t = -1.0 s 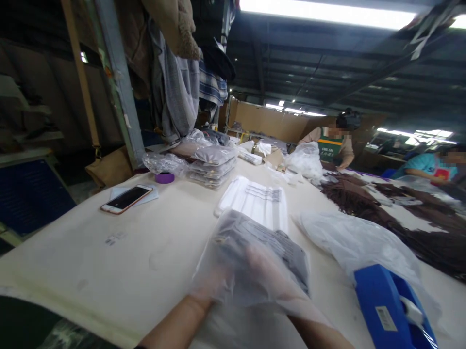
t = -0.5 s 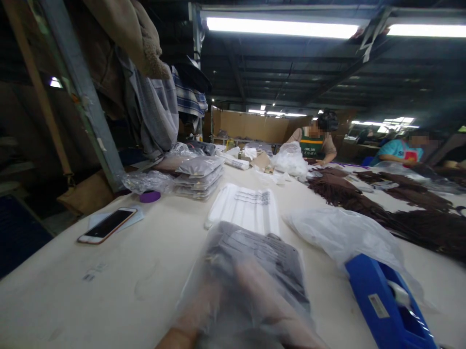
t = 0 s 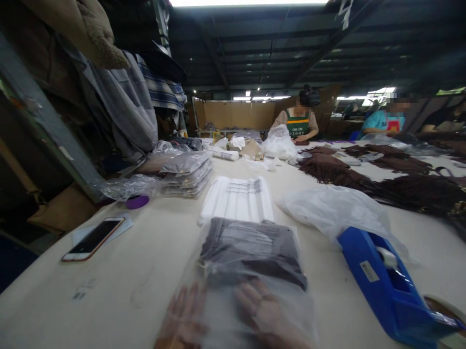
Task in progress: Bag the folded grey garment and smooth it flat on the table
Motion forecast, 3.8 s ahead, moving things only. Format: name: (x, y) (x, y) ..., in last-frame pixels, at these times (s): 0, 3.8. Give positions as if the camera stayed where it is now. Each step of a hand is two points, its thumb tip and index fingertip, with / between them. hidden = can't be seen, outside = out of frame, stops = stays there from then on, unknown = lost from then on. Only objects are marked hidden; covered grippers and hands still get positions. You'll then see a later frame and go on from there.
folded grey garment: (252, 254) (240, 260)
clear plastic garment bag: (246, 289) (240, 269)
left hand: (199, 316)/(201, 295) (182, 268)/(187, 267)
right hand: (243, 308)/(235, 290) (298, 279)/(286, 272)

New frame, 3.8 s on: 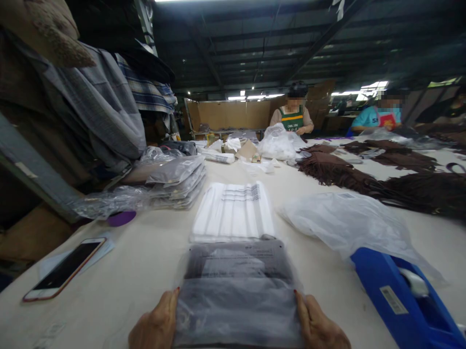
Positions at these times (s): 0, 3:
left hand: (167, 303)/(175, 299) (244, 306)/(244, 274)
right hand: (307, 309)/(292, 297) (281, 298)/(290, 314)

